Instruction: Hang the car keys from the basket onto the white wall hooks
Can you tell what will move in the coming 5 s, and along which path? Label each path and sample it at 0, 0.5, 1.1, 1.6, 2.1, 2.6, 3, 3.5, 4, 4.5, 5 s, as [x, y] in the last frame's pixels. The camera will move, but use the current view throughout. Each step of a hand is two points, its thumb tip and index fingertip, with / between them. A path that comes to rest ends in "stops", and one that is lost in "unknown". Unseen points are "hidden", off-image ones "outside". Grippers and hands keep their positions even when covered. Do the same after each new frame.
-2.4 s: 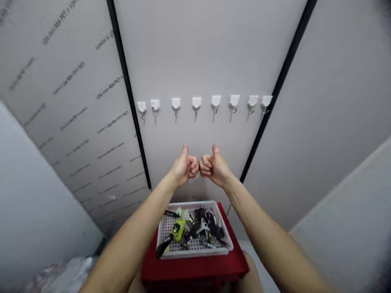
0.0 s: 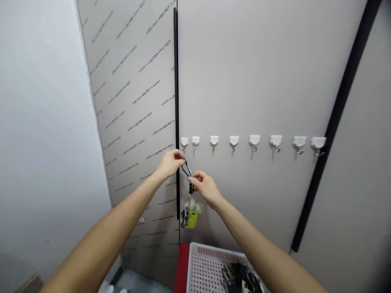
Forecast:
key bunch with black strap and neon green tag: [191, 208] [186, 191] stops
key bunch with large ring and round charm: hidden hidden hidden hidden [232, 290] [233, 289] [218, 257] [208, 241] [202, 199] [195, 164] [195, 165]
left hand: [184, 163]/[185, 160] [182, 146]/[185, 146] [194, 153]/[202, 148] [215, 246]/[220, 241] outside [227, 291]/[226, 284] [221, 241]/[217, 240] [205, 224]/[201, 223] [202, 189]/[203, 191] [190, 153]/[192, 153] [218, 276]/[222, 271]
right hand: [188, 179]/[192, 180] [184, 160]/[187, 163] [190, 172]/[190, 173] [235, 265]/[231, 260] [246, 290]/[242, 287] outside/[240, 286] [231, 270]/[220, 247] [218, 239]/[217, 245] [206, 186]/[205, 190] [198, 150]/[195, 150] [227, 264]/[222, 264]

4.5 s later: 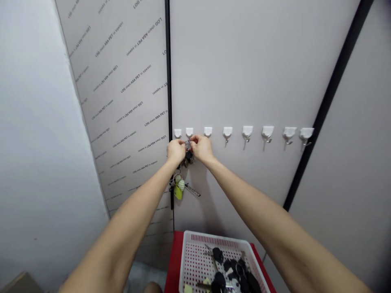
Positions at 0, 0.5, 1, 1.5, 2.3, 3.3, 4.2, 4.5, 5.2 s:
black-headed keys with metal clip: hidden hidden [216, 268] [213, 256] [214, 236] [203, 215] [206, 156] [206, 163] [205, 162]
left hand: [184, 145]/[185, 145] [210, 259]/[214, 255] [213, 276]/[214, 277] [206, 254]/[206, 257] [214, 235]/[215, 227] [197, 214]/[199, 209] [204, 154]/[207, 158] [206, 175]/[204, 169] [208, 248]/[210, 238]
right hand: [192, 142]/[188, 141] [218, 248]/[214, 248] [228, 275]/[219, 267] [218, 262]/[214, 258] [212, 228]/[210, 230] [213, 210]/[212, 214] [205, 141]/[206, 141] [214, 155]/[214, 148] [220, 245]/[218, 246]

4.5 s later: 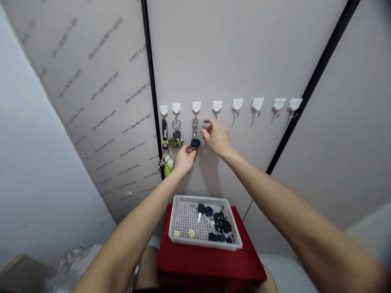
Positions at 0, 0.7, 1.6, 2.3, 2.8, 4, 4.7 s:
small bunch of black car keys: hidden [200, 212] [212, 123] [214, 130] stops
bunch of several black-headed keys: hidden hidden hidden hidden [210, 223] [233, 126] [233, 131]
left hand: [194, 152]/[193, 146] [197, 216]/[199, 208] unknown
right hand: [202, 131]/[203, 124] [207, 212]/[205, 214] [219, 116]/[215, 118] [221, 204]/[216, 202] [215, 218]/[213, 219] [241, 112]/[239, 117] [227, 221]/[222, 218]

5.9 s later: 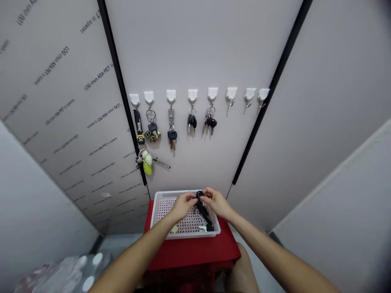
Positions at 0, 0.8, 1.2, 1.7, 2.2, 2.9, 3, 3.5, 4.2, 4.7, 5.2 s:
black car key on ring: [199, 196] [229, 120] [230, 114] stops
black car keys with red-marked fob: hidden hidden hidden [202, 209] [199, 205] [221, 164] [233, 150] [246, 115] [244, 117] stops
pair of black car keys: hidden hidden hidden hidden hidden [210, 224] [210, 224] [210, 224] [205, 226] [198, 208] [199, 203]
left hand: [198, 200]/[199, 200] [234, 135]/[233, 122] [231, 131]/[230, 120] [196, 209]/[199, 201] [194, 211]/[197, 201] [220, 170]/[221, 158] [232, 160]/[230, 144] [250, 130]/[247, 113] [193, 223]/[199, 219] [199, 222]/[202, 210] [203, 203]/[200, 200]
right hand: [201, 197]/[201, 196] [234, 111]/[232, 115] [234, 103]/[230, 111] [208, 205]/[205, 203] [199, 206]/[196, 205] [225, 157]/[222, 160] [236, 141]/[232, 144] [253, 104]/[249, 111] [208, 231]/[204, 228] [199, 205]/[200, 208] [204, 199]/[203, 203]

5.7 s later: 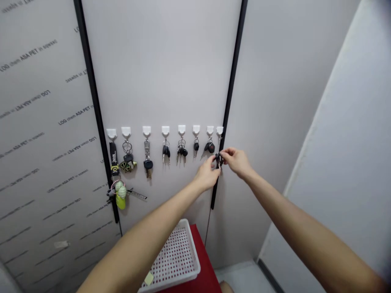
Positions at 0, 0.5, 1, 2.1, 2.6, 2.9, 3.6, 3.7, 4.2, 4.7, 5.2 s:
key bunch with black strap and neon green tag: [119, 190] [119, 190] [119, 190] [119, 188] [102, 167] [87, 176] [81, 162] [74, 169] [111, 252] [137, 254] [134, 274]
key bunch with large ring and round charm: [128, 161] [128, 161] [128, 161] [126, 160] [116, 150] [103, 170] [109, 154] [102, 157] [142, 223] [151, 241] [156, 269]
black-headed keys with metal clip: [148, 164] [148, 164] [148, 164] [146, 161] [133, 133] [140, 165] [160, 196] [165, 201] [171, 239] [169, 244] [175, 255]
pair of black car keys: [219, 160] [220, 143] stops
left hand: [218, 171]/[217, 156] [218, 163]/[216, 150] [185, 203]/[185, 192] [127, 165]/[109, 156] [106, 130]/[99, 133] [101, 140]/[89, 143] [95, 130]/[81, 129] [92, 132]/[79, 133] [133, 205]/[126, 208] [149, 230]/[151, 230] [132, 256]/[139, 244]
right hand: [221, 153]/[220, 156] [224, 137]/[222, 139] [213, 174]/[210, 175] [142, 164]/[146, 157] [136, 127]/[135, 133] [140, 158]/[139, 163] [161, 186]/[160, 192] [165, 191]/[164, 196] [167, 231]/[169, 237] [169, 233]/[170, 241] [174, 221]/[172, 220]

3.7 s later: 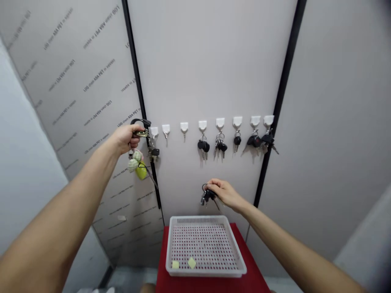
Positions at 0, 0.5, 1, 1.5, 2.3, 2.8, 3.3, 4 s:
key bunch with black strap and neon green tag: [136, 161] [168, 233] [185, 240] [183, 257] [187, 255] stops
key bunch with large ring and round charm: [154, 151] [190, 213] [196, 231] [202, 258] [202, 258] hidden hidden hidden
black-headed keys with metal clip: [209, 195] [214, 234] [212, 238] [221, 250] [221, 250] [221, 250] hidden hidden
small bunch of black car keys: [203, 146] [203, 146] [203, 146] [203, 146] [200, 125] [210, 224] hidden hidden
bunch of several black-headed keys: [221, 146] [221, 146] [221, 146] [221, 146] [217, 124] [219, 232] hidden hidden
black car key on ring: [237, 140] [237, 140] [237, 140] [237, 140] [237, 140] [237, 140] [238, 140] [252, 149]
black car keys with red-marked fob: [254, 142] [254, 142] [254, 142] [254, 142] [254, 142] [254, 142] [254, 140] [276, 145]
left hand: [144, 131]/[136, 132] [180, 195]/[175, 198] [192, 221]/[193, 221] [178, 240]/[183, 232] [198, 123]/[200, 126] [212, 225]/[215, 227] [245, 146]/[238, 147] [255, 155]/[257, 157]
right hand: [207, 186]/[206, 191] [210, 225]/[211, 231] [210, 228]/[211, 235] [216, 217]/[213, 216] [225, 114]/[220, 112] [222, 222]/[214, 224] [255, 141]/[261, 136] [273, 144]/[275, 145]

